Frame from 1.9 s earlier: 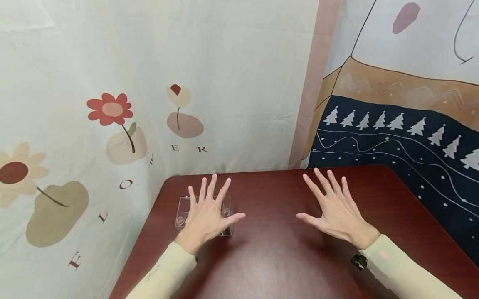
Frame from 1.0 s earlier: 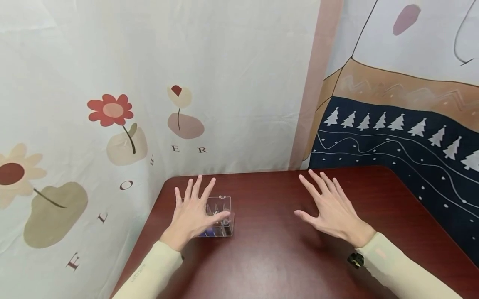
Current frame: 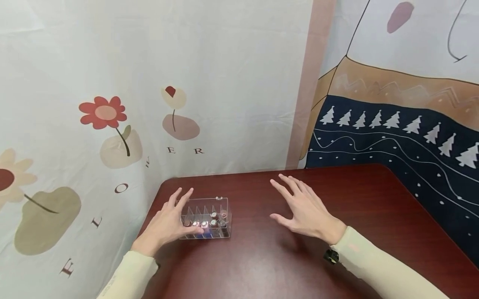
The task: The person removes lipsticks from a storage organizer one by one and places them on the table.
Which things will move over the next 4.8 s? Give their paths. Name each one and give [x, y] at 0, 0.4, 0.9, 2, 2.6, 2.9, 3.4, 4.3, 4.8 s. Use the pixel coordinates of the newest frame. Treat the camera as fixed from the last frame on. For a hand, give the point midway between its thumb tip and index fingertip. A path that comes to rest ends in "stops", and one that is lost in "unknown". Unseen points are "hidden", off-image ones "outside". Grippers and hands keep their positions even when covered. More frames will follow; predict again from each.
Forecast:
clear acrylic lipstick organizer: [203, 219] [203, 219] [206, 218] [229, 215] [246, 213] [255, 212] [266, 211] [274, 210] [275, 211]
clear lipstick with silver top: [214, 217] [214, 217] [217, 215] [240, 213] [257, 210] [266, 209] [278, 208] [284, 208] [285, 208]
clear rose-gold lipstick: [224, 217] [224, 217] [227, 216] [250, 212] [267, 210] [276, 209] [287, 208] [295, 207] hidden
black lipstick: [225, 229] [224, 229] [228, 228] [251, 222] [268, 220] [278, 218] [290, 218] [297, 216] [298, 219]
left hand: [192, 209] [192, 212] [196, 213] [218, 209] [232, 207] [233, 208] [244, 208] [252, 207] [252, 207]
right hand: [264, 198] [253, 202] [237, 209] [241, 212] [258, 208] [268, 206] [280, 207] [287, 204] [282, 202]

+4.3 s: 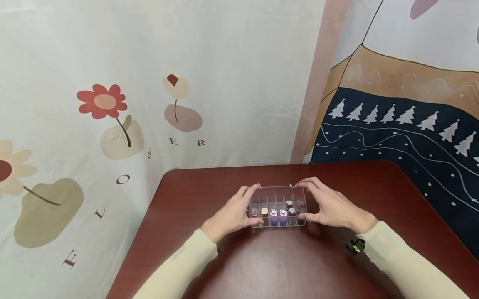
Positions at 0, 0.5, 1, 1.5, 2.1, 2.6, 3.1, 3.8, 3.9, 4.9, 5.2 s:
clear lipstick with silver top: [289, 205] [290, 205] [290, 205] [290, 205] [289, 204] [290, 201] [293, 195] [304, 184] [306, 183] [315, 189] [315, 193]
right hand: [292, 201] [287, 199] [284, 204] [283, 204] [283, 203] [284, 199] [288, 191] [302, 180] [304, 178] [312, 185] [312, 189]

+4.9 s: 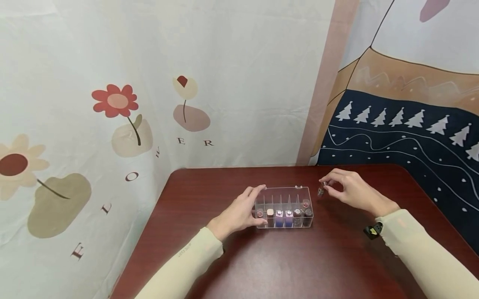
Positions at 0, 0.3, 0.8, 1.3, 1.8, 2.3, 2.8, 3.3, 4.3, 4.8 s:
right hand: [318, 187] [318, 191] [318, 194] [316, 193] [318, 192] [313, 191] [306, 196] [301, 203] [298, 207] [298, 206]

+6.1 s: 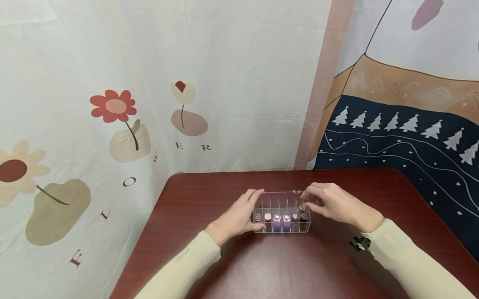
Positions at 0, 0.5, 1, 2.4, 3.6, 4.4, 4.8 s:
clear rose-gold lipstick: [303, 208] [304, 203] [306, 199] [329, 189] [330, 200] stops
right hand: [298, 204] [300, 199] [304, 194] [327, 185] [327, 194] stops

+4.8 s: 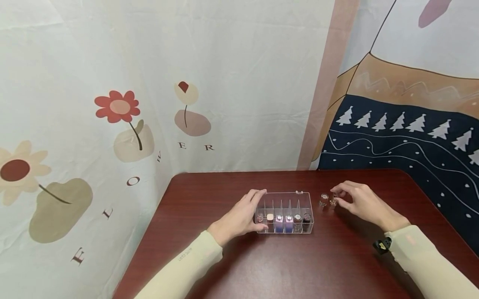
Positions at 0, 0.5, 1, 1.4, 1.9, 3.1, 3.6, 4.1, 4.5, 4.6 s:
right hand: [329, 197] [328, 194] [323, 196] [316, 201] [308, 211] [298, 218] [300, 218] [300, 216] stops

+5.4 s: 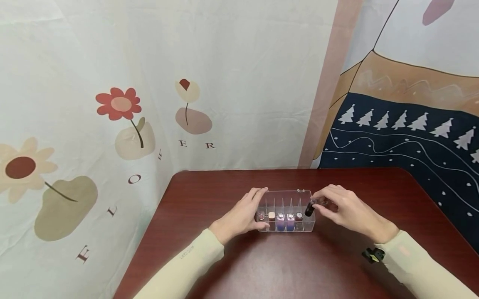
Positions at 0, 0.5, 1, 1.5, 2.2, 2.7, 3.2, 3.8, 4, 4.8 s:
black lipstick: [310, 209] [314, 203] [324, 198] [336, 192] [351, 189] [352, 192] [349, 196] [347, 199] stops
right hand: [306, 205] [314, 200] [323, 195] [337, 188] [352, 183] [349, 184] [347, 191] [343, 195] stops

